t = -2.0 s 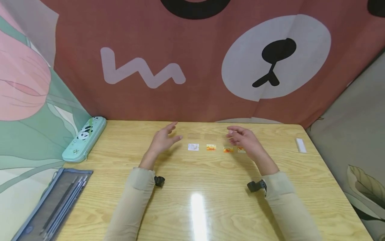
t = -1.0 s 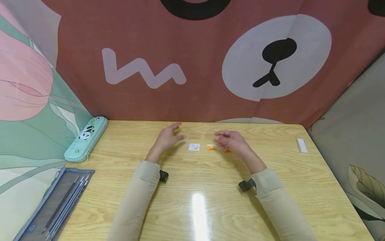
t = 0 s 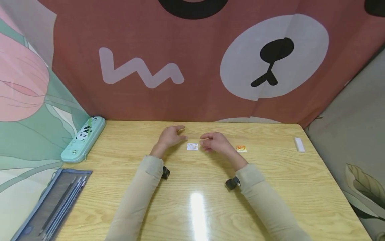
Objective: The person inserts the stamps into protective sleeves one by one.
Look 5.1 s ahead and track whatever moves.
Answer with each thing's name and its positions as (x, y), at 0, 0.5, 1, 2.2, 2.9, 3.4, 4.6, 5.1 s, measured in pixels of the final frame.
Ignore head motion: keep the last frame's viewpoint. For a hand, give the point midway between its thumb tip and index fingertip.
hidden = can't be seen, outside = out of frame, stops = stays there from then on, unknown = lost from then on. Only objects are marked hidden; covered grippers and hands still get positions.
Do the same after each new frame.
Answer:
white stamp: (192, 147) (192, 147) (192, 147) (193, 147) (211, 137) (216, 139) (214, 137) (213, 137)
clear plastic protective sleeve: (192, 136) (192, 136) (192, 136) (193, 137) (195, 135) (198, 136) (200, 140) (201, 139)
left hand: (188, 131) (189, 134) (191, 134) (190, 137) (197, 136) (199, 138) stops
right hand: (201, 141) (198, 145) (197, 147) (199, 146) (216, 135) stops

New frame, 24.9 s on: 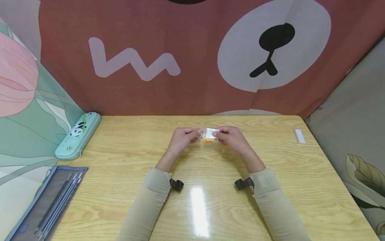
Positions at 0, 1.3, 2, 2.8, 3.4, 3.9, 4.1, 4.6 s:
white stamp: (212, 133) (213, 133) (212, 135) (216, 128) stops
right hand: (215, 134) (215, 134) (214, 135) (218, 127) (220, 127) (220, 125) (219, 126) (218, 128)

